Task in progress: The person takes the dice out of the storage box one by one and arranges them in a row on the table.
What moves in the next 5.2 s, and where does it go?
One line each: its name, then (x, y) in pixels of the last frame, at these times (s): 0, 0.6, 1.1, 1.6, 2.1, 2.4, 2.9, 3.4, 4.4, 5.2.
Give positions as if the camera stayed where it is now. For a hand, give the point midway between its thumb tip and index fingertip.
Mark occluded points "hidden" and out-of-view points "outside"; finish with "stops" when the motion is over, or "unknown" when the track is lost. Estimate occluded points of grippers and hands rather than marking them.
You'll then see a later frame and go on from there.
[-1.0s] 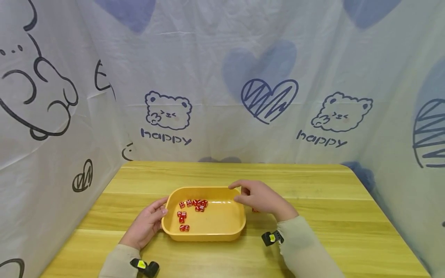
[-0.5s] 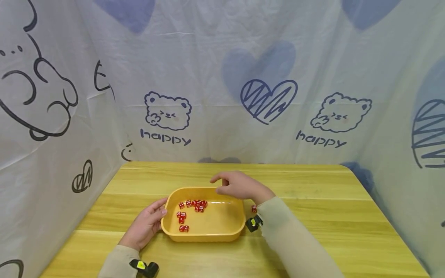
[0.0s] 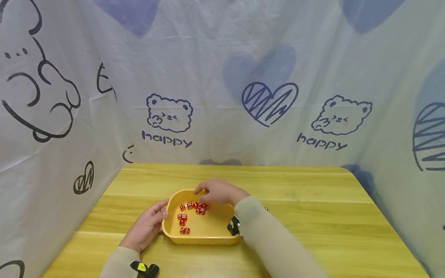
red die with white dots: (195, 205) (195, 205) (196, 209) (197, 212) (194, 206) (197, 200) (207, 191) (231, 191) (274, 201) (270, 209)
right hand: (196, 195) (195, 205) (196, 210) (197, 212) (194, 205) (196, 197) (206, 190) (228, 189) (269, 198) (266, 206)

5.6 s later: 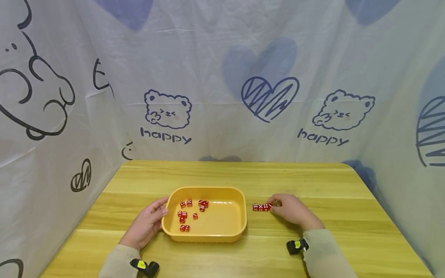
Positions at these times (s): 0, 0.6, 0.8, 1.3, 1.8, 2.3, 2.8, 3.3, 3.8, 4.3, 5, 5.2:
right hand: (265, 204) (264, 202) (264, 200) (259, 196) (246, 190) (224, 185) (209, 185) (202, 191) (202, 194) (205, 204) (207, 207) (207, 208)

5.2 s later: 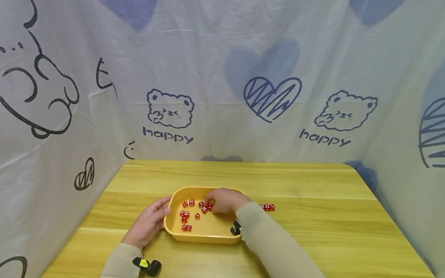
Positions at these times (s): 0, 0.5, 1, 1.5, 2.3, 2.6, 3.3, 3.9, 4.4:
red die with white dots: (209, 206) (208, 205) (209, 187) (232, 183) (268, 194) (275, 200) (278, 206) stops
right hand: (209, 207) (207, 205) (206, 188) (228, 183) (262, 193) (269, 198) (271, 205) stops

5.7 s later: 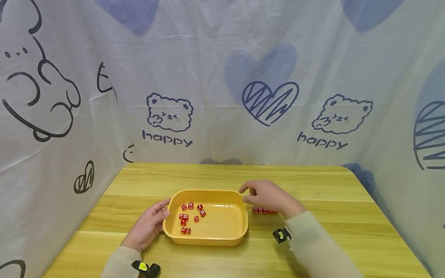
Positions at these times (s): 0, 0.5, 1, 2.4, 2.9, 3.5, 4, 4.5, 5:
red die with white dots: (200, 207) (200, 207) (200, 207) (200, 207) (202, 208) (205, 210) (204, 208) (204, 201) (213, 193)
right hand: (239, 193) (224, 191) (211, 193) (200, 201) (202, 206) (204, 209) (203, 207) (203, 200) (211, 193)

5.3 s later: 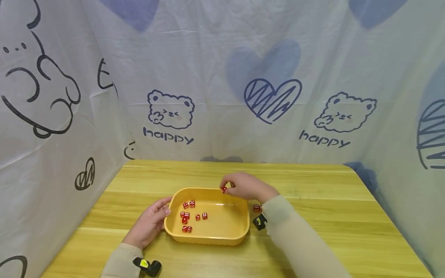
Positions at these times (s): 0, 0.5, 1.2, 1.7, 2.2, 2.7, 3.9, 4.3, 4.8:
red die with white dots: (224, 190) (243, 189) (270, 199) (283, 204) (282, 207) (282, 208) hidden hidden hidden
right hand: (221, 188) (239, 187) (264, 195) (277, 200) (276, 204) (275, 205) (269, 201) (262, 201) (252, 198)

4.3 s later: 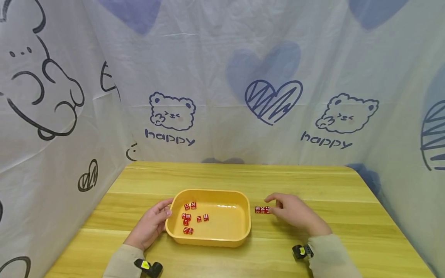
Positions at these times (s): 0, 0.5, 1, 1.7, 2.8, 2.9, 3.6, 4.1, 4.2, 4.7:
right hand: (263, 202) (254, 199) (242, 197) (217, 197) (199, 200) (197, 202) (194, 206) (198, 211) stops

